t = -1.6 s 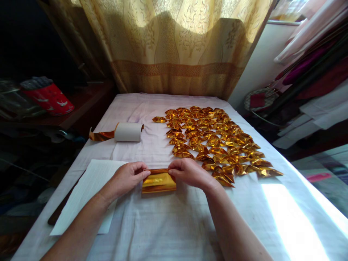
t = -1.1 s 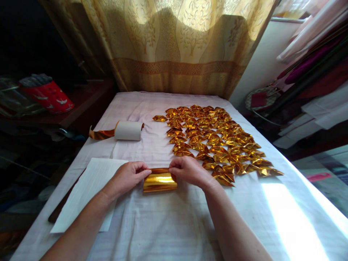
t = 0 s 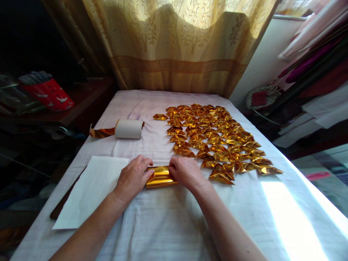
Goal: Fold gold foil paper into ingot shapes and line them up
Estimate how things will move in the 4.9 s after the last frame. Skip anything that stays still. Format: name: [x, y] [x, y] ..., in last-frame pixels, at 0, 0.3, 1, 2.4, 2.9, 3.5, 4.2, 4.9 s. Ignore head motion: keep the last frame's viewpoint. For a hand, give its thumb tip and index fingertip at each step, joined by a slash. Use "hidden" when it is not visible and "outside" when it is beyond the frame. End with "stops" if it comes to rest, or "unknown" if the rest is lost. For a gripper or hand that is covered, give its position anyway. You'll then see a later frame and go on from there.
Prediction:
left hand: [150, 170]/[151, 167] [153, 174]/[152, 174] [157, 183]/[153, 174] [148, 187]/[152, 172] [146, 187]/[153, 171] [146, 188]/[151, 178] [156, 186]/[154, 190] [151, 179]/[150, 181]
right hand: [172, 166]/[172, 169] [171, 166]/[168, 166] [163, 182]/[164, 177] [175, 184]/[168, 178] [154, 208]/[150, 186] [179, 195]/[173, 189] [174, 184]/[174, 184] [175, 176]/[178, 181]

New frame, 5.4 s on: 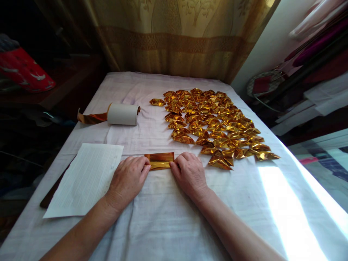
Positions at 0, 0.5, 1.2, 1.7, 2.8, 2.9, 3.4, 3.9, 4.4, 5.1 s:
left hand: [148, 166]/[147, 168] [147, 166]/[146, 167] [165, 180]/[167, 167] [150, 182]/[154, 169] [147, 184]/[151, 170] [147, 183]/[151, 170] [146, 179]/[150, 169] [146, 179]/[149, 168] [149, 184]/[155, 174] [163, 175]/[165, 171]
right hand: [172, 162]/[176, 166] [172, 161]/[171, 163] [171, 162]/[171, 163] [172, 161]/[172, 163] [158, 184]/[157, 165] [165, 183]/[163, 165] [176, 166]/[173, 157] [177, 166]/[172, 158] [179, 167]/[176, 153] [171, 177]/[165, 167]

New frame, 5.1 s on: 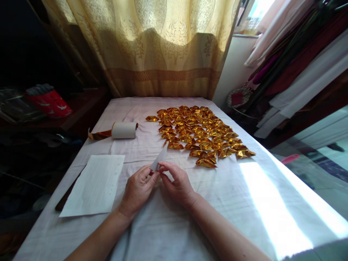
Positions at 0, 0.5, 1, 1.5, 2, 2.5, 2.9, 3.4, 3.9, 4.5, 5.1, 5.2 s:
gold foil sheet with white backing: [159, 159] [162, 165] [161, 171] [161, 169] [161, 168] [161, 167] [161, 167] [161, 168] [162, 167] [162, 167] [156, 169] [156, 175]
left hand: [158, 172]/[160, 171] [147, 174]/[156, 170] [154, 185]/[155, 182] [154, 179]/[152, 182] [153, 178]/[150, 180] [159, 186]/[167, 180] [159, 187]/[167, 178] [146, 191]/[153, 183] [153, 178]/[149, 168] [150, 177]/[150, 178] [144, 172]/[141, 159] [143, 170]/[140, 158]
right hand: [164, 175]/[158, 165] [172, 168]/[166, 158] [168, 180]/[166, 181] [172, 174]/[174, 176] [171, 171]/[176, 174] [172, 170]/[175, 170] [168, 172]/[174, 169] [172, 171]/[174, 171] [171, 174]/[172, 165] [173, 174]/[173, 173] [177, 167]/[176, 162] [177, 167]/[174, 163]

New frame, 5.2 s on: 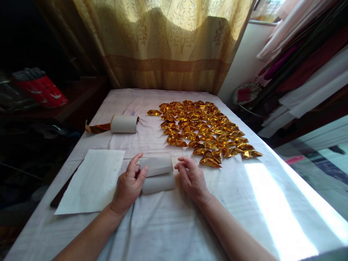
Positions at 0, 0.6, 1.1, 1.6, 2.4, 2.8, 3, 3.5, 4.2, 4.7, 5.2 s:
left hand: [144, 168]/[141, 154] [143, 165]/[142, 152] [159, 189]/[160, 176] [155, 184]/[158, 183] [147, 172]/[148, 168] [159, 188]/[162, 177] [159, 187]/[161, 176] [158, 188]/[162, 176] [157, 192]/[161, 179] [142, 194]/[148, 181] [141, 194]/[147, 182]
right hand: [180, 165]/[177, 161] [164, 186]/[162, 176] [163, 185]/[162, 178] [170, 178]/[166, 179] [167, 170]/[167, 170] [166, 171]/[166, 171] [167, 170]/[166, 170] [163, 173]/[165, 169] [169, 174]/[168, 175] [169, 174]/[166, 173] [169, 172]/[165, 172]

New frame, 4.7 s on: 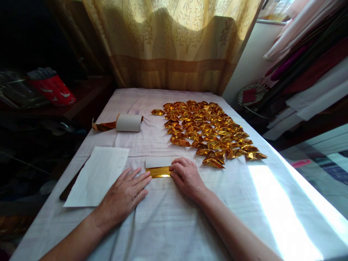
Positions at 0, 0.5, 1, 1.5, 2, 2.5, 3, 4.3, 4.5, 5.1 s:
gold foil sheet with white backing: [159, 167] [159, 168] [164, 166] [164, 166] [167, 162] [166, 161] [165, 161] [166, 163] [164, 162] [161, 170]
left hand: [146, 191]/[151, 179] [145, 191]/[151, 179] [158, 189]/[162, 179] [157, 179]/[158, 178] [161, 178]/[161, 174] [159, 171]/[156, 173] [158, 171]/[155, 172] [162, 173]/[163, 170] [158, 170]/[160, 170] [155, 184]/[163, 176]
right hand: [172, 172]/[169, 171] [172, 171]/[168, 170] [173, 182]/[167, 172] [172, 175]/[169, 172] [164, 175]/[163, 174] [165, 170]/[167, 175] [166, 170]/[167, 171] [177, 173]/[166, 166] [174, 169]/[166, 164] [169, 179]/[165, 179]

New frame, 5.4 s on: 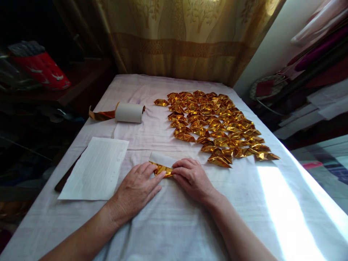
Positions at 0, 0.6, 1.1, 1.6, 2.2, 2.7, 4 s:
left hand: [158, 185]/[166, 174] [159, 185]/[168, 172] [160, 185]/[167, 175] [160, 185]/[168, 173] [151, 173]/[156, 164] [154, 177]/[156, 170] [153, 169]/[155, 165]
right hand: [173, 174]/[170, 174] [171, 168]/[174, 171] [169, 169]/[173, 170] [176, 168]/[169, 169] [170, 176]/[167, 172] [168, 180]/[167, 172] [171, 164]/[173, 167]

